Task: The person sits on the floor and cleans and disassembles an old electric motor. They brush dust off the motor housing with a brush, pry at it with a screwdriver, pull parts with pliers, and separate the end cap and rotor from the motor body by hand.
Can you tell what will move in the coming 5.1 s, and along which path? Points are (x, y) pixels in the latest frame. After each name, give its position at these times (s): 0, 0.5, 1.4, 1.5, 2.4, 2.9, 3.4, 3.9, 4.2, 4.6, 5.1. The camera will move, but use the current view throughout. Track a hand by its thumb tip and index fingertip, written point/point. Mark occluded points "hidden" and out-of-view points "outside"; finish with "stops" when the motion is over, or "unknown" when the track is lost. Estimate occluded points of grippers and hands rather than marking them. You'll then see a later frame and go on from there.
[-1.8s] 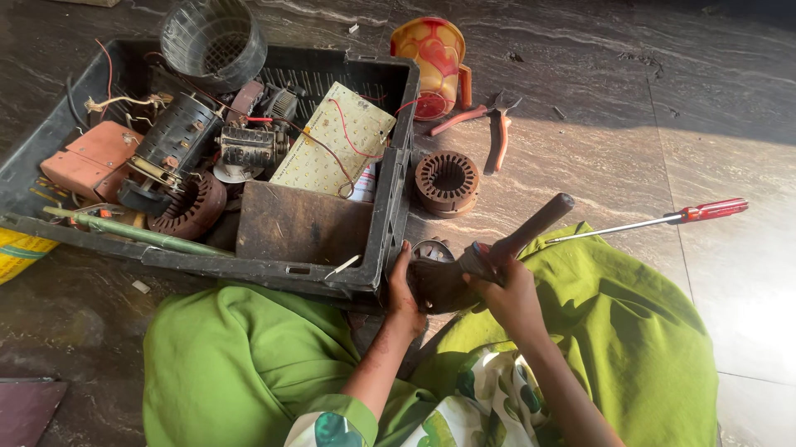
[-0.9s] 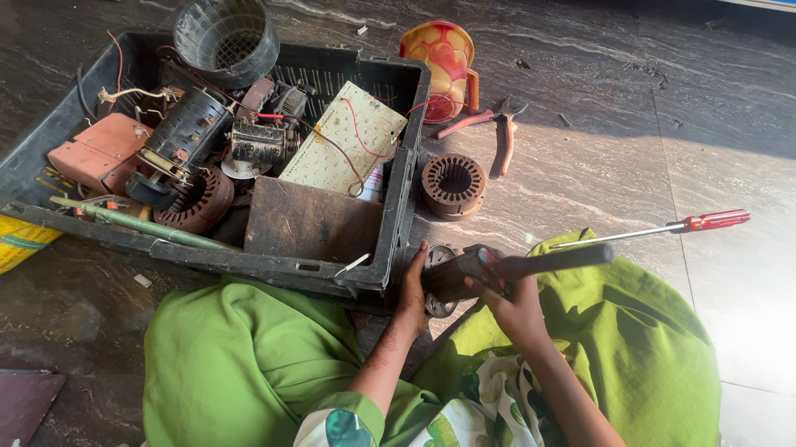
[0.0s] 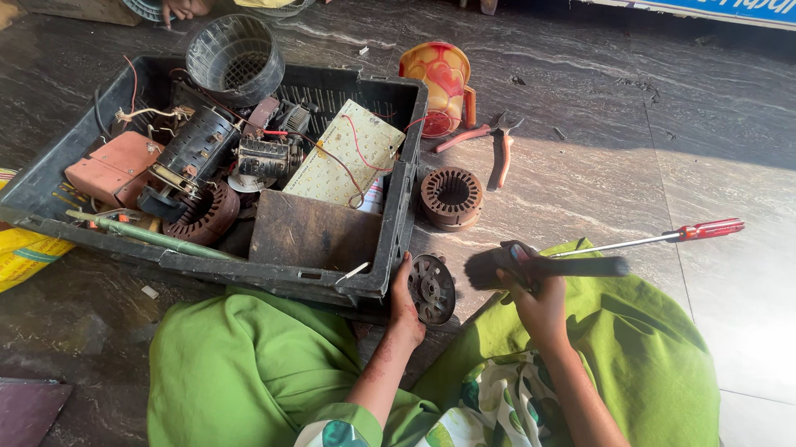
paintbrush with dark red handle: (532, 266) (468, 296) (489, 279) (490, 277) (492, 274) (504, 298) (519, 271) (520, 283) (505, 276) (505, 274) (543, 267)
left hand: (406, 243)/(440, 247) (402, 242)/(423, 256) (437, 243)/(463, 248) (438, 245)/(458, 248) (453, 249)/(466, 244) (414, 238)/(429, 241) (418, 236)/(430, 238) (421, 240)/(439, 246) stops
right hand: (499, 271)/(512, 251) (451, 310)/(453, 277) (471, 299)/(477, 279) (475, 302)/(480, 291) (483, 275)/(486, 256) (470, 292)/(476, 263) (490, 276)/(498, 251) (486, 285)/(490, 255) (488, 278)/(489, 253) (475, 287)/(490, 261) (509, 267)/(526, 249)

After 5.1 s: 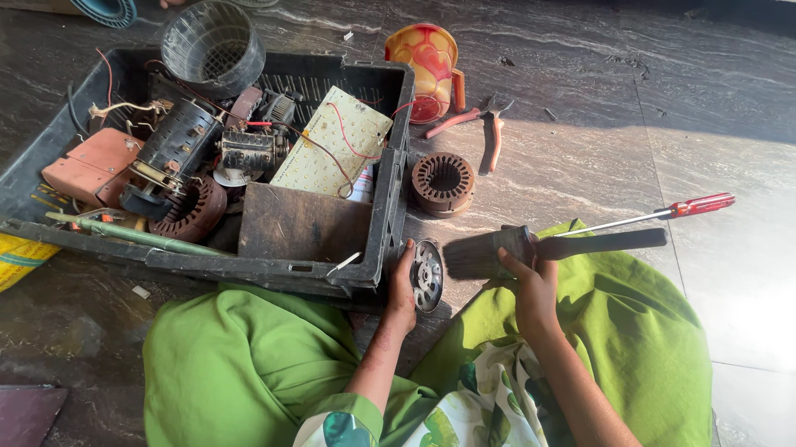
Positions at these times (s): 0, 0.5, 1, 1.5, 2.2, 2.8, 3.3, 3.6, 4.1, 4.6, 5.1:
paintbrush with dark red handle: (539, 248) (517, 248) (550, 247) (513, 245) (513, 245) (534, 240) (546, 243) (573, 220) (403, 137) (422, 152) (560, 226)
round metal motor end cap: (427, 274) (427, 275) (428, 276) (432, 270) (428, 270) (430, 268) (408, 166) (221, 137) (203, 156) (184, 176) (165, 196)
left hand: (410, 230)/(429, 235) (409, 233)/(425, 236) (409, 240)/(429, 241) (405, 239)/(420, 239) (403, 239)/(415, 236) (418, 242)/(436, 234) (431, 195)/(414, 97) (258, 145)/(208, 74) (270, 181)/(236, 140) (267, 188)/(251, 160) (293, 217)/(281, 177)
right hand: (505, 250)/(521, 231) (491, 256)/(500, 242) (522, 249)/(519, 236) (488, 253)/(495, 249) (487, 255)/(500, 232) (504, 247)/(511, 233) (522, 244)/(535, 233) (530, 216)/(546, 194) (362, 123)/(380, 116) (396, 144)/(398, 131) (545, 213)/(545, 213)

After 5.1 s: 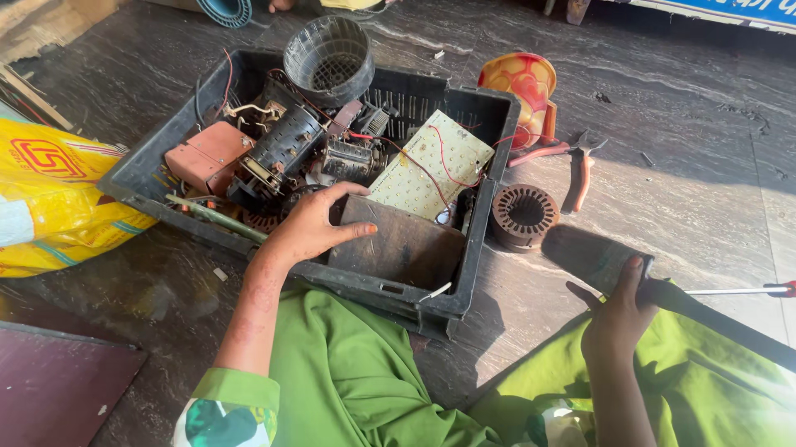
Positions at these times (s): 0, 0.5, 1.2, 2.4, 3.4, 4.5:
paintbrush with dark red handle: (647, 286) (630, 302) (637, 300) (638, 304) (629, 304) (690, 244)
shallow wooden box: (398, 245) (251, 88) (299, 175) stops
black cylindrical motor part with brass shaft: hidden (451, 155) (451, 155) (441, 140) (405, 118) (353, 90)
left hand: (372, 232)/(365, 190) (229, 103)/(134, 20) (372, 229)/(350, 160) (447, 172)/(429, 124) (405, 113)/(382, 102) (310, 85)/(328, 87)
right hand: (632, 269)/(628, 267) (630, 280)/(614, 282) (629, 278)/(621, 280) (632, 279)/(612, 290) (622, 279)/(593, 288) (656, 231)/(696, 221)

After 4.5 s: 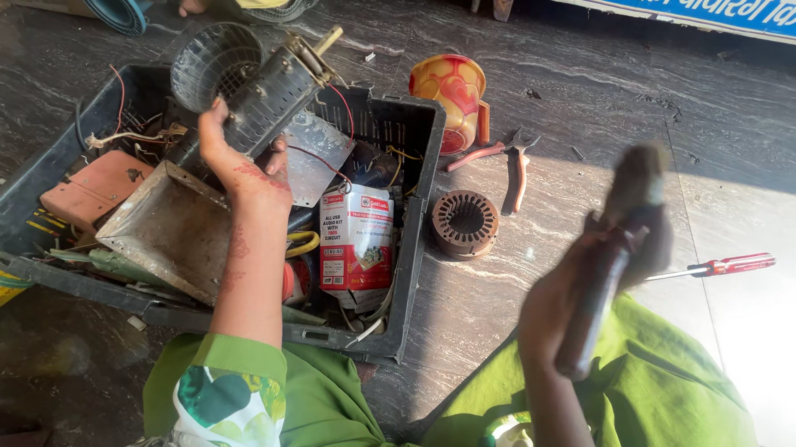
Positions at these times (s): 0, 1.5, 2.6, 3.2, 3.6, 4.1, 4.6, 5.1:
paintbrush with dark red handle: (616, 246) (337, 190) stops
black cylindrical motor part with brass shaft: (259, 109) hidden (387, 310) (449, 322) (446, 321) (445, 311) (446, 311) (452, 311)
black plastic crate: (224, 211) (224, 211) (232, 203) (213, 192) stops
long red-handled screwdriver: (682, 273) (682, 273) (682, 273) (685, 277) (680, 284) (733, 263) (699, 339) (696, 334)
left hand: (213, 102)/(238, 103) (471, 321)/(446, 280) (399, 308)/(383, 287) (431, 314)/(417, 304) (428, 311)/(413, 303) (422, 299)/(407, 288) (438, 341)/(432, 282) (437, 301)/(431, 293)
right hand: (585, 233)/(619, 221) (418, 375)/(419, 244) (378, 285)/(401, 213) (619, 264)/(639, 265) (625, 276)/(662, 279) (630, 264)/(647, 256) (563, 323)/(582, 308) (561, 320)/(594, 295)

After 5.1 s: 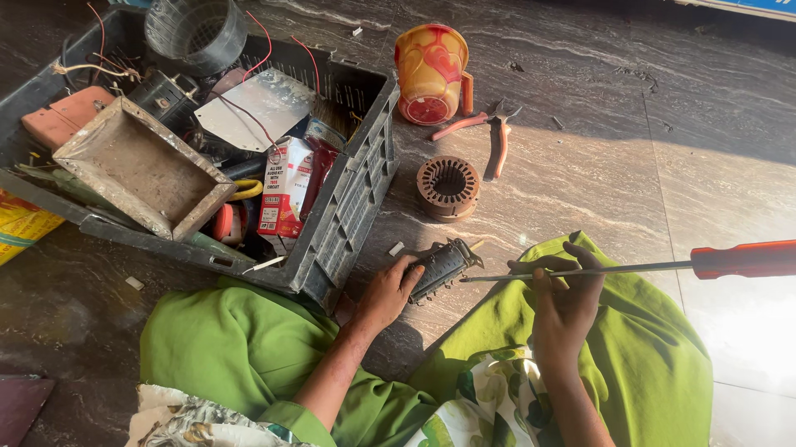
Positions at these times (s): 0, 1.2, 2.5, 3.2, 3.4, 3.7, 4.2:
long red-handled screwdriver: (653, 267) (644, 261) (630, 265) (630, 287) (629, 291) (622, 293) (586, 317)
left hand: (424, 263)/(420, 259) (413, 260)/(418, 271) (444, 292)/(414, 247) (442, 297)/(422, 262) (443, 297)/(421, 261) (443, 299)/(420, 261) (436, 303)/(413, 245)
right hand: (539, 273)/(569, 248) (540, 268)/(560, 249) (545, 266)/(565, 249) (542, 270)/(554, 256) (539, 273)/(553, 258) (535, 274)/(546, 260) (502, 282)/(516, 287)

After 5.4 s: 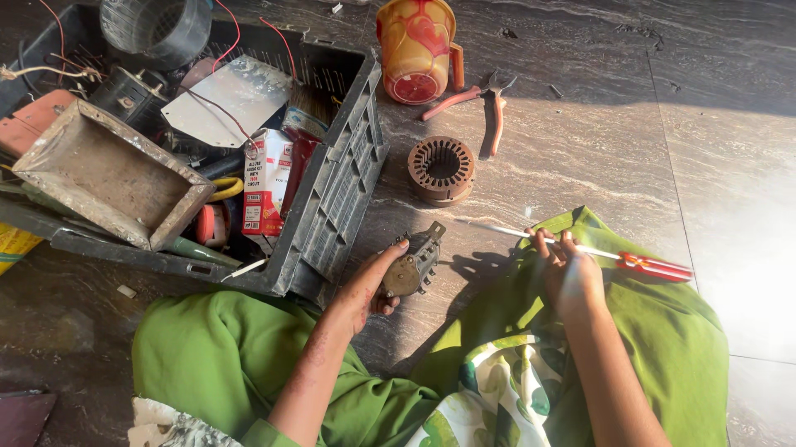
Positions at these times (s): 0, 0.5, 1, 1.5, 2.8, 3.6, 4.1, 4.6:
black cylindrical motor part with brass shaft: (413, 263) (418, 252) (422, 251) (423, 244) (423, 249) (398, 236) (400, 228) (402, 226)
long red-handled screwdriver: (591, 251) (573, 232) stops
pliers with orange-red handles: (483, 104) (483, 104) (483, 104) (483, 104) (580, 175) (481, 331) (454, 348) (453, 355)
left hand: (403, 244)/(406, 268) (397, 239)/(418, 258) (401, 248)/(429, 253) (402, 241)/(430, 248) (404, 249)/(426, 251) (388, 222)/(399, 225) (412, 231)/(385, 219) (421, 234)/(391, 219)
right hand: (567, 228)/(564, 224) (577, 219)/(561, 216) (476, 240)/(478, 232) (492, 164)/(495, 133) (554, 210)/(585, 159) (496, 381)/(477, 313) (486, 414)/(453, 332) (500, 407)/(460, 352)

